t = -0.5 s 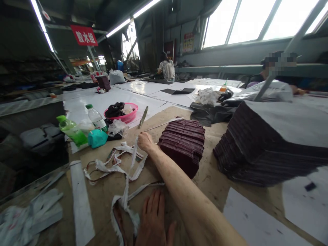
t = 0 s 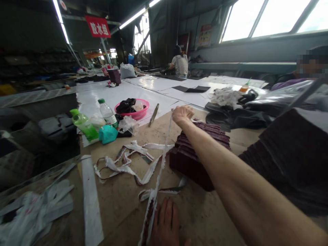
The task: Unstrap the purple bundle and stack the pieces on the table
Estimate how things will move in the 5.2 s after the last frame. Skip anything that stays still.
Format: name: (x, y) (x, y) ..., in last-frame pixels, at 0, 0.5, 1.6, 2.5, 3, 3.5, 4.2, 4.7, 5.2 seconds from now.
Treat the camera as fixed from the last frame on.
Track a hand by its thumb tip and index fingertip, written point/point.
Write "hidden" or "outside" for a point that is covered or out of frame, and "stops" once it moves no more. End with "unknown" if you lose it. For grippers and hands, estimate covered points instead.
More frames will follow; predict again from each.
white fabric strap: (163, 161) hidden (156, 192) stops
bundle of purple pieces: (199, 154) (199, 154) (200, 155) (220, 164) (244, 174) (237, 171) (241, 176) (236, 169) (240, 160)
left hand: (181, 232)/(176, 205) (183, 235)/(177, 205) (198, 211)/(190, 198) unknown

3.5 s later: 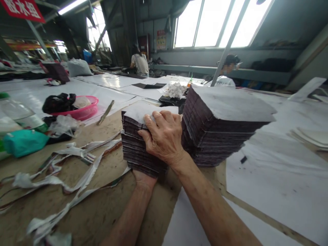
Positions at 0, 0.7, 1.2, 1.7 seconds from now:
bundle of purple pieces: (148, 140) (151, 144) (155, 140) (152, 129)
left hand: (143, 148)/(151, 138) (144, 148)/(150, 138) (141, 159)/(147, 149) (143, 153)/(153, 147)
right hand: (141, 130)/(146, 117) (146, 129)/(151, 115) (151, 123)/(156, 115) (147, 136)/(148, 122)

